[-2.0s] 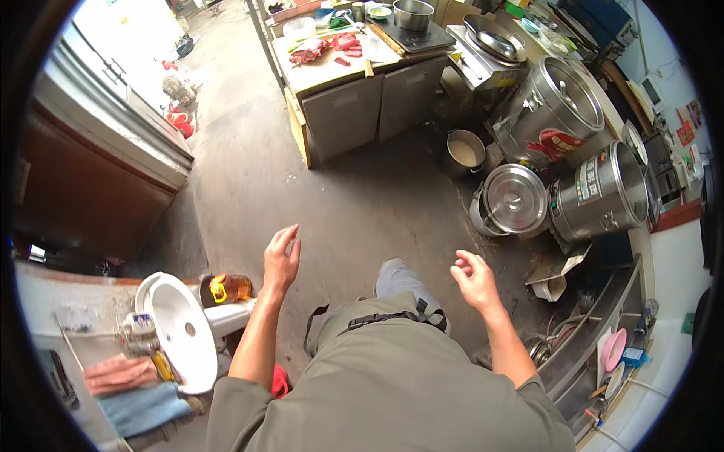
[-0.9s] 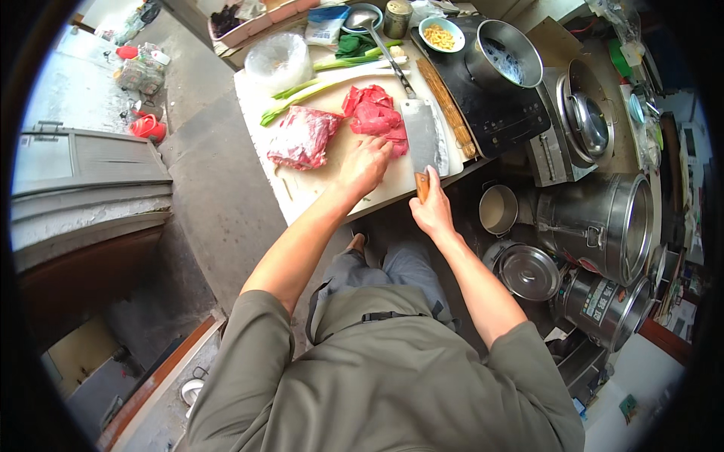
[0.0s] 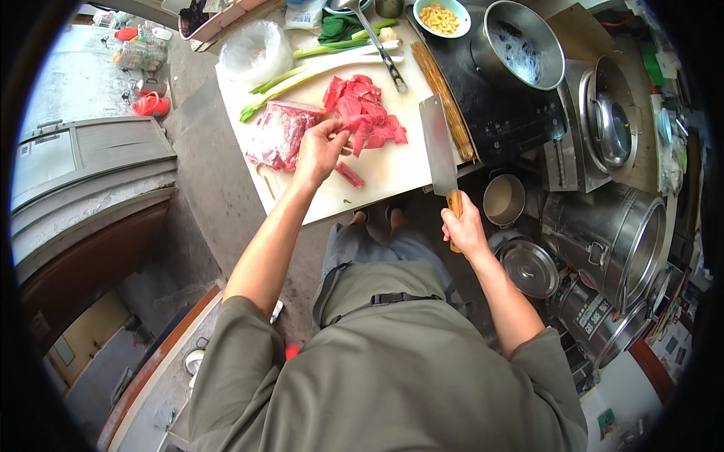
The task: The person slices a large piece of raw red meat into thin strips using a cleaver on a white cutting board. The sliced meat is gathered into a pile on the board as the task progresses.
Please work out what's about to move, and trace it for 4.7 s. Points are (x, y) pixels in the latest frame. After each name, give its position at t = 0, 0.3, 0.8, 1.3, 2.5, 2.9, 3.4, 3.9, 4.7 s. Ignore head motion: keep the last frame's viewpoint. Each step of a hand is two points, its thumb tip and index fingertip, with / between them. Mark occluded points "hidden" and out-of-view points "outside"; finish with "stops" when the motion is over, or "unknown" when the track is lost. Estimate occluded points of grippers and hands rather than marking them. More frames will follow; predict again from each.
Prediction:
cleaver with wooden handle: (440, 156) (440, 156) (408, 167) (371, 186) (365, 183) (366, 180) (357, 188) (355, 193) (360, 191)
left hand: (347, 132)/(350, 125) (359, 138)/(354, 103) (338, 185)/(339, 169) (346, 185)/(352, 172) (348, 183)/(346, 173) (350, 184)/(350, 173) (343, 193)/(345, 182) stops
right hand: (443, 211)/(444, 193) (444, 210)/(445, 193) (430, 227)/(431, 206) (414, 222)/(412, 214) (404, 232)/(405, 228) (400, 222)/(400, 218) (404, 236)/(405, 225) (405, 245)/(408, 234) (407, 243)/(413, 236)

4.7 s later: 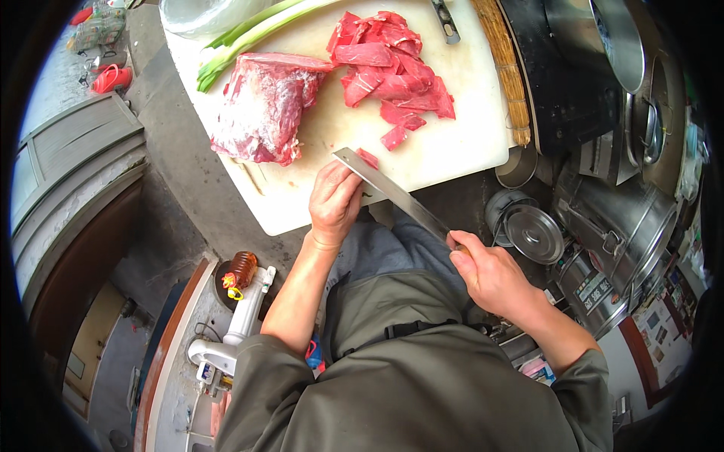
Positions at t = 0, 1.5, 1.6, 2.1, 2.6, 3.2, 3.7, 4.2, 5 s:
cleaver with wooden handle: (398, 198) (394, 196) (388, 190) (388, 190) (395, 207) (390, 200) (391, 174) (394, 200) (412, 207)
right hand: (451, 257)/(454, 242) (446, 255)/(449, 241) (438, 249)/(440, 235) (443, 250)/(442, 235) (451, 269)/(454, 252) (440, 261)/(446, 246) (441, 230)/(439, 216) (448, 262)/(451, 246) (459, 271)/(458, 253)

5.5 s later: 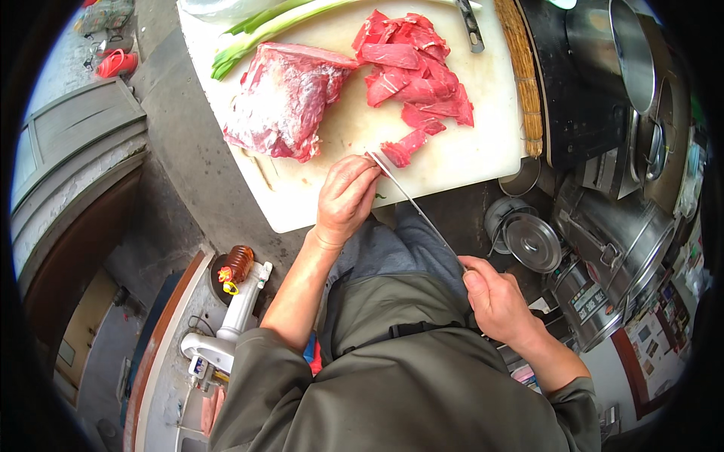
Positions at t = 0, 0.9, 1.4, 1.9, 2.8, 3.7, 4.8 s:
cleaver with wooden handle: (420, 211) (421, 209) (402, 189) (412, 198) (415, 204) (405, 187) (485, 172)
left hand: (372, 179)/(376, 167) (369, 179)/(374, 169) (367, 179)/(372, 169) (368, 177)/(372, 166) (371, 177)/(372, 166) (373, 175)/(374, 163) (417, 147)/(414, 128)
right hand: (465, 276)/(463, 264) (467, 265)/(464, 255) (444, 240)/(440, 226) (458, 256)/(454, 244) (464, 266)/(463, 251) (448, 242)/(448, 228) (507, 242)/(489, 227)

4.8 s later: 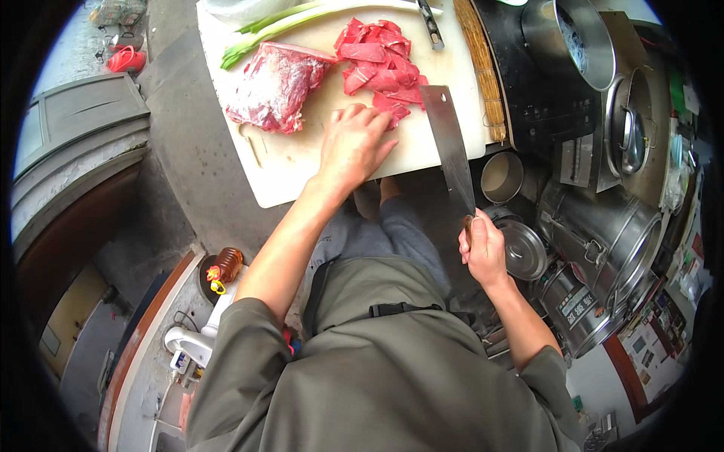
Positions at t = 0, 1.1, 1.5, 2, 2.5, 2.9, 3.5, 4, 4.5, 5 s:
cleaver with wooden handle: (451, 156) (413, 151) (390, 180) (394, 189) (387, 184) (377, 166) (385, 178) (386, 181) (389, 157) (388, 180)
left hand: (389, 134)/(386, 117) (353, 151)/(361, 132) (351, 168)/(358, 152) (350, 169)/(357, 154) (349, 167)/(355, 155) (352, 161)/(357, 152) stops
right hand: (475, 218)/(459, 210) (449, 202)/(444, 198) (437, 233)/(438, 216) (438, 249)/(445, 225) (427, 244)/(437, 219) (414, 217)/(420, 196) (433, 236)/(436, 218) (427, 237)/(435, 217) (429, 208)/(430, 196) (436, 232)/(440, 221)

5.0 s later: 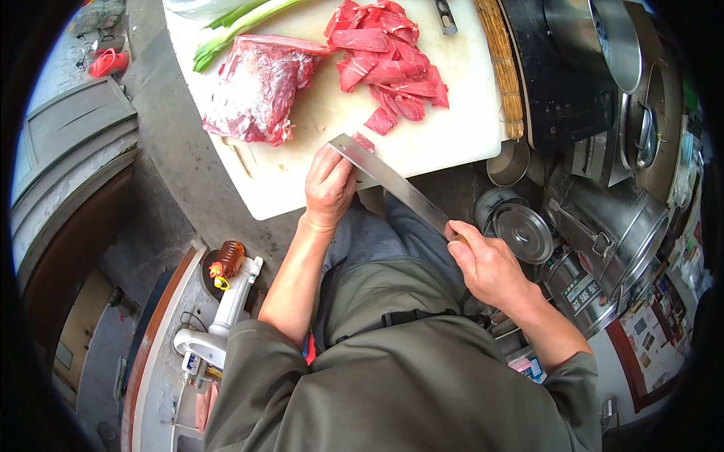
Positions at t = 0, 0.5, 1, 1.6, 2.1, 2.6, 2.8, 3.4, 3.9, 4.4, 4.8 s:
cleaver with wooden handle: (395, 185) (392, 186) (393, 165) (396, 184) (392, 182) (397, 158) (404, 160) (403, 180) (405, 178) (402, 167) (404, 149)
small strip of red meat: (363, 142) (363, 143) (364, 142) (363, 141) (364, 143) (365, 142) (366, 140) (367, 140) (367, 139) (368, 139) (378, 135)
left hand: (352, 162)/(357, 148) (352, 164)/(356, 151) (355, 158)/(358, 147) (352, 160)/(355, 145) (353, 162)/(356, 149) (358, 157)/(360, 147) (357, 158)/(361, 145) (355, 163)/(362, 147) (355, 161)/(362, 146) (357, 161)/(358, 148) (370, 144)/(373, 132)
right hand: (449, 245)/(451, 229) (441, 247)/(449, 225) (438, 213)/(437, 198) (451, 242)/(452, 226) (442, 245)/(451, 226) (443, 209)/(440, 195) (451, 217)/(449, 202) (461, 238)/(465, 220) (461, 235)/(467, 217) (452, 219)/(455, 204) (453, 197)/(450, 182)

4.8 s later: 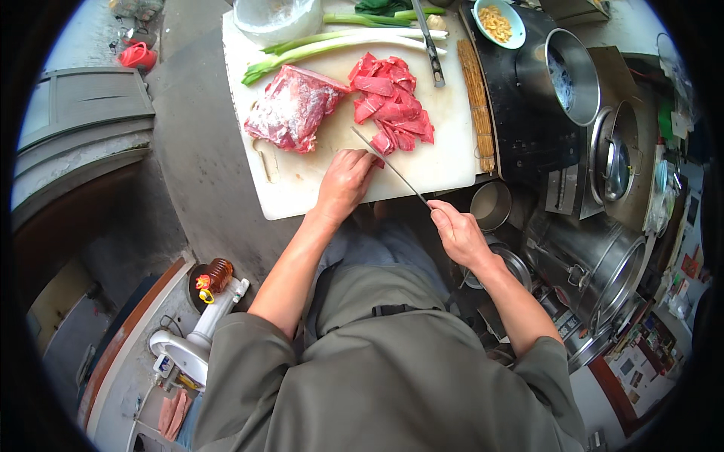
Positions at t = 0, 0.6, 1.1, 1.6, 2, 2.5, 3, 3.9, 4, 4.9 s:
cleaver with wooden handle: (397, 174) (433, 167) (439, 151) (439, 154) (441, 156) (446, 157) (418, 162) (393, 175) (388, 178) (369, 187)
pile of sliced red meat: (389, 99) (392, 110) (405, 103) (389, 108) stops
left hand: (371, 169)/(374, 159) (374, 147)/(408, 83) (390, 112)/(403, 67) (385, 78)/(395, 50) (378, 100)/(386, 77) (349, 129)/(349, 116) (329, 160)/(328, 147) (334, 162)/(329, 142) (334, 162)/(329, 142) (333, 165)/(336, 151)
right hand: (434, 213)/(432, 204) (438, 207)/(421, 223) (450, 194)/(426, 209) (447, 195)/(426, 210) (452, 201)/(431, 216) (457, 206)/(443, 219) (445, 214)/(434, 219) (425, 210)/(423, 227) (423, 211)/(421, 227) (404, 225)/(406, 225)

